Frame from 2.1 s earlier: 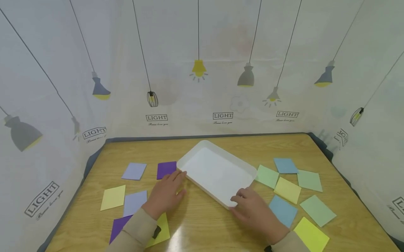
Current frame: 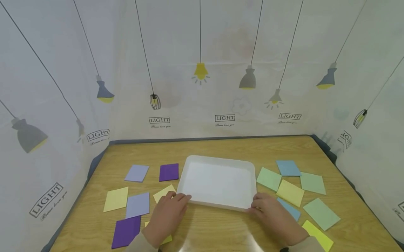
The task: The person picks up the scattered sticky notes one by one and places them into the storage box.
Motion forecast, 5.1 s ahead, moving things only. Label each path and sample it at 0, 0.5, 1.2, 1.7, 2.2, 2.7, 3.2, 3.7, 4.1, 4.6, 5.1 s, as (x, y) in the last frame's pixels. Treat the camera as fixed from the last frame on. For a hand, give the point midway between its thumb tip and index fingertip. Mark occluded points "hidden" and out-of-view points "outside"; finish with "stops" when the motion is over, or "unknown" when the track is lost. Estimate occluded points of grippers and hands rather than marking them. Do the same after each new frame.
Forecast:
left hand: (190, 198) (190, 204) (189, 205) stops
right hand: (246, 208) (251, 205) (251, 204) (250, 203) (253, 195) (258, 186) (261, 177) (263, 173) stops

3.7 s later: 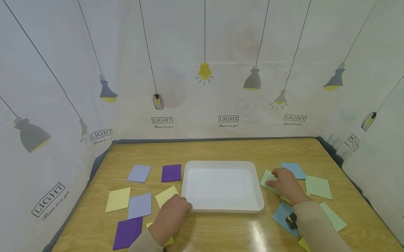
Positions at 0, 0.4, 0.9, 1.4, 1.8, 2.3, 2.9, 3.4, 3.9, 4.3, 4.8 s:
light green sticky note pad: (271, 181) (271, 181) (271, 181) (271, 181) (271, 181) (271, 180) (272, 181) (272, 181) (271, 176) (268, 173) (257, 175)
right hand: (267, 175) (266, 174) (267, 174) (267, 175) (266, 175) (266, 173) (270, 169) (270, 170) (269, 166) (264, 163) (253, 165)

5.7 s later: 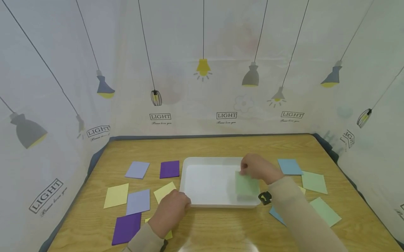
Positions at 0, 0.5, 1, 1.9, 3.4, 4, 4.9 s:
light green sticky note pad: (247, 183) (246, 190) (244, 194) stops
right hand: (240, 172) (239, 177) (237, 181) (236, 182) (236, 182) (236, 176) (251, 174)

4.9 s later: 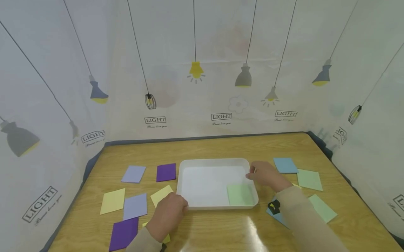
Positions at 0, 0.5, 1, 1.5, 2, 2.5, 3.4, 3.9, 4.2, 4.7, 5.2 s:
right hand: (247, 174) (266, 174) (279, 174) (291, 173) (297, 171) (297, 170) (297, 170) (299, 170) (300, 168) (302, 165) (303, 163)

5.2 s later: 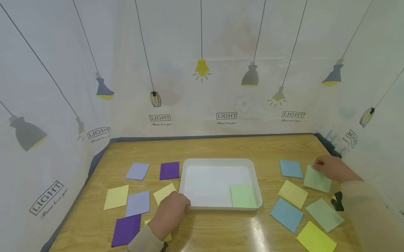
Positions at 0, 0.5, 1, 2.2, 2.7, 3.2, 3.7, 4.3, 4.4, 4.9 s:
light green sticky note pad: (318, 178) (302, 176) (281, 173) (257, 170) (245, 171) (242, 174) (242, 178) (243, 190) (243, 192) (243, 195)
right hand: (309, 166) (293, 163) (273, 161) (249, 158) (238, 160) (234, 162) (235, 165) (235, 177) (235, 178) (237, 182)

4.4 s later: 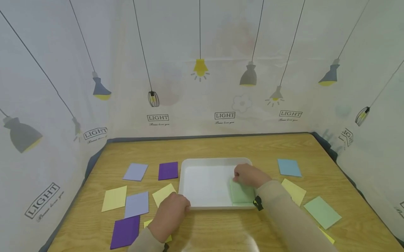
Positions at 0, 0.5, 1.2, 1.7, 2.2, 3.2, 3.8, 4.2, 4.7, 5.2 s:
right hand: (234, 177) (236, 182) (235, 182) (235, 183) (235, 182) (245, 177) (268, 183) (276, 186) (292, 189) (311, 194)

